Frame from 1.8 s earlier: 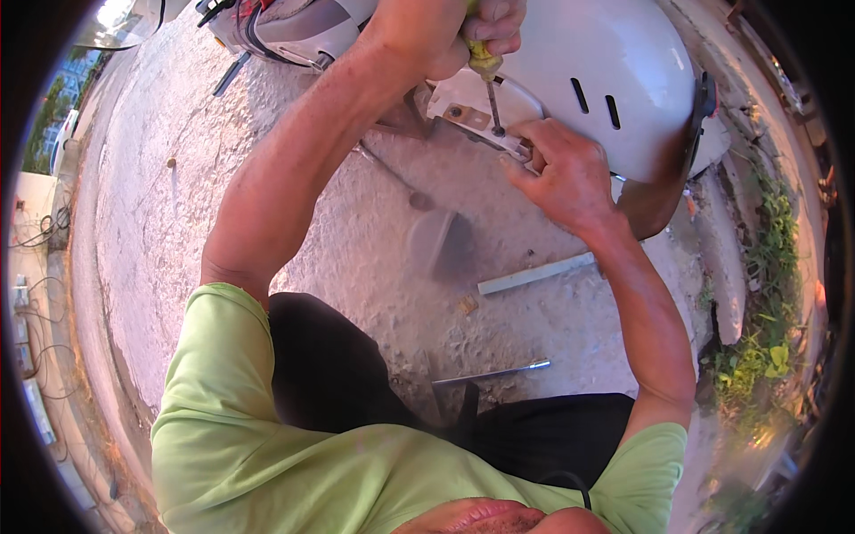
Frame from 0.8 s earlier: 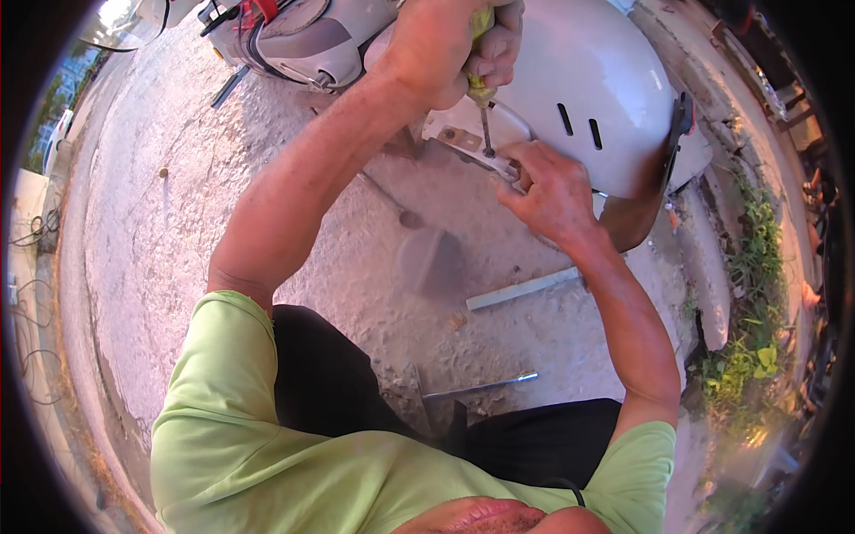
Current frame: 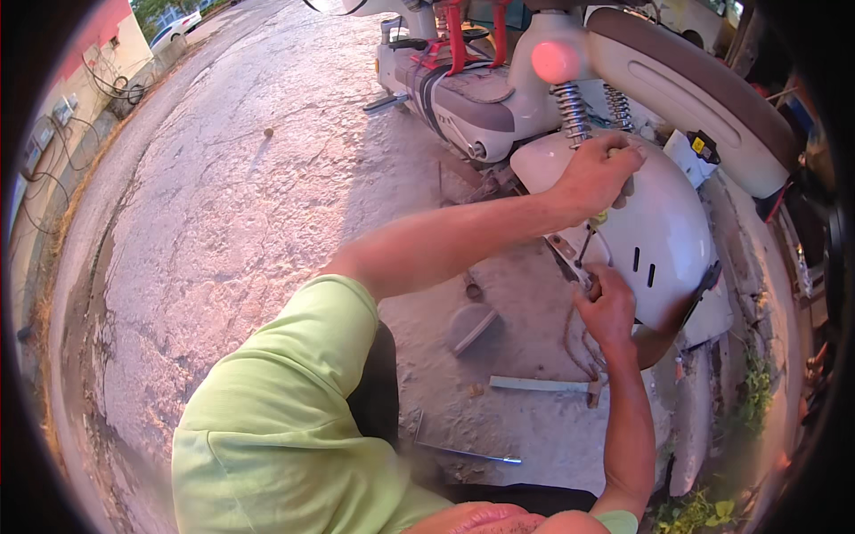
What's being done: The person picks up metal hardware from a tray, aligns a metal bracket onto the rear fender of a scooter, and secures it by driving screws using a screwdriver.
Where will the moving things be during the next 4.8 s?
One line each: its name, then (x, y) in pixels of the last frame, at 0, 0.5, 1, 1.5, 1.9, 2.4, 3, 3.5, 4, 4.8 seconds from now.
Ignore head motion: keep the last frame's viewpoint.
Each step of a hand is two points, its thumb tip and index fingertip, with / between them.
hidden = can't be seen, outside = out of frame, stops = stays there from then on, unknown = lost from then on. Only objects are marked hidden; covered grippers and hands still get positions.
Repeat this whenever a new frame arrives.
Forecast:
yellow-handled screwdriver: (597, 218) (603, 222) (592, 189) (572, 202) (580, 216) (558, 184) (535, 166) (526, 161) (511, 152) (529, 173)
left hand: (644, 153)/(636, 173) (646, 173)/(641, 188) (622, 125)/(619, 145) (606, 138)/(608, 156) (623, 159)/(622, 178) (588, 119)/(591, 130) (562, 100)/(567, 116) (551, 95)/(556, 109) (526, 89)/(531, 100) (556, 116)/(561, 126)
right hand: (578, 290)/(589, 273) (577, 290)/(588, 272) (586, 301)/(594, 302) (644, 314)/(637, 319) (642, 315)/(635, 318) (644, 315)/(634, 320) (646, 316)/(635, 322) (648, 316)/(640, 321) (650, 317)/(642, 321) (643, 316)/(632, 319)

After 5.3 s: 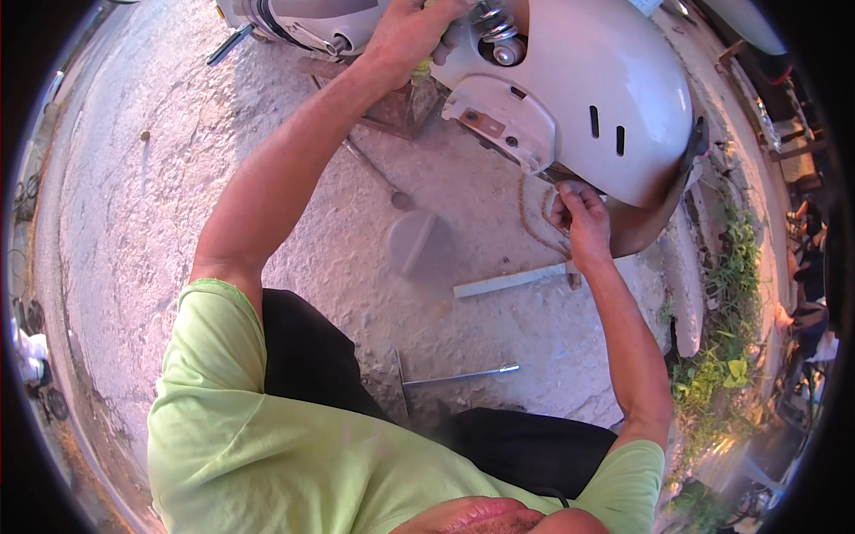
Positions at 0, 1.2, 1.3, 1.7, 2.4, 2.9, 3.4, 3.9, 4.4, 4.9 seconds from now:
yellow-handled screwdriver: (421, 64) (416, 71) (416, 76) (410, 103) (437, 132) (450, 206) (469, 185) (524, 70) (546, 69) (541, 68)
left hand: (458, 3)/(462, 18) (473, 48)/(457, 47) (476, 57)/(463, 55) (486, 76)/(469, 76) (477, 149)/(466, 140) (528, 173)/(520, 172) (529, 127)/(514, 127) outside/(585, 6) outside/(608, 7) outside/(596, 5)
right hand: (565, 185)/(557, 190) (539, 182)/(536, 193) (539, 185)/(535, 192) (539, 196)/(532, 201) (474, 238)/(478, 236) (457, 224)/(448, 210) (467, 209)/(463, 202) (514, 97)/(517, 89) (533, 89)/(536, 81) (528, 86)/(531, 79)

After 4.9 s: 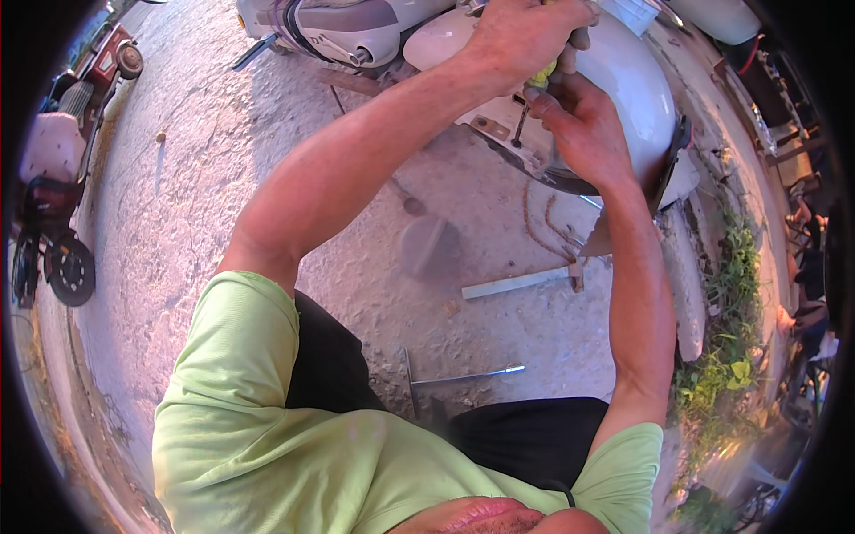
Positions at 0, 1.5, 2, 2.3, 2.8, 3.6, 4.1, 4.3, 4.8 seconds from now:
yellow-handled screwdriver: (540, 77) (546, 92) (558, 85) (549, 79) (541, 75) (527, 104) (528, 72) (529, 97) (539, 228)
left hand: (587, 10)/(584, 21) (597, 34)/(595, 46) (616, 51)/(584, 31) (612, 33)/(587, 31) (597, 3)/(592, 18) unknown
right hand: (529, 93)/(532, 88) (530, 109)/(536, 96) (525, 106)/(523, 92) (528, 91)/(509, 79) (496, 86)/(499, 83) (498, 74)/(495, 63) (485, 76)/(472, 68) (511, 113)/(504, 87) (523, 254)/(507, 242)

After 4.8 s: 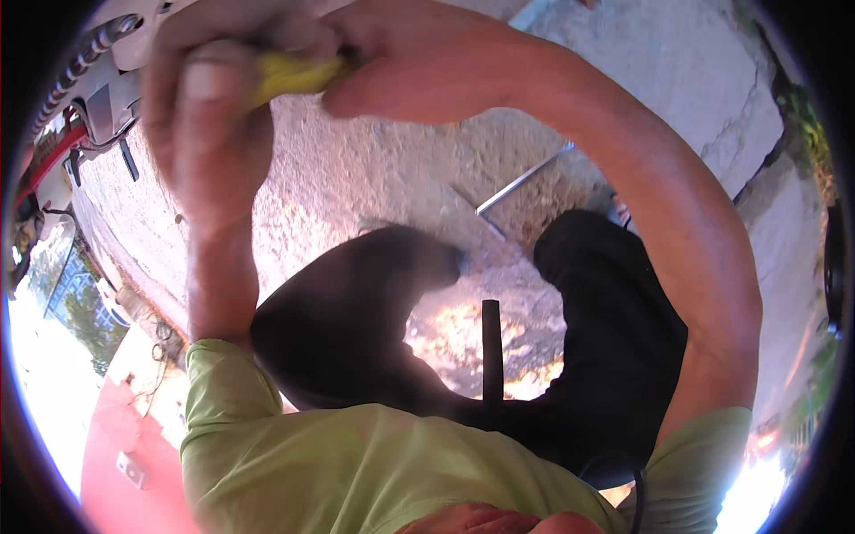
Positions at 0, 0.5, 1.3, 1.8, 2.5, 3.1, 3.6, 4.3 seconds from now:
yellow-handled screwdriver: (297, 75) (652, 276) (592, 303) (604, 287) (752, 338) hidden hidden hidden
small tan block: (446, 119) (446, 113) (466, 29) (469, 64) (757, 376) hidden hidden hidden
left hand: (190, 87)/(233, 4) (455, 118)/(430, 108) (468, 35)/(462, 27) (475, 61)/(469, 55) (753, 355)/(751, 338) unknown
right hand: (336, 105)/(335, 88) (619, 292)/(602, 282) (563, 329)/(547, 319) (579, 298)/(566, 294) (745, 341)/(736, 339) unknown

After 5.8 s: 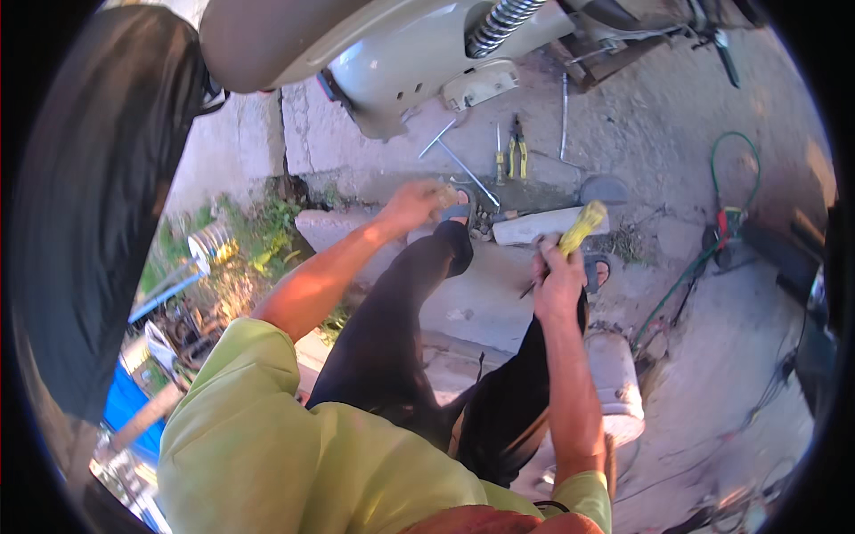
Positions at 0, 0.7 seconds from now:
yellow-handled screwdriver: (570, 240) (566, 113)
small tan block: (448, 198) (496, 204)
left hand: (446, 201)/(449, 200) (517, 168)/(523, 163)
right hand: (544, 241)/(546, 240) (556, 118)/(555, 118)

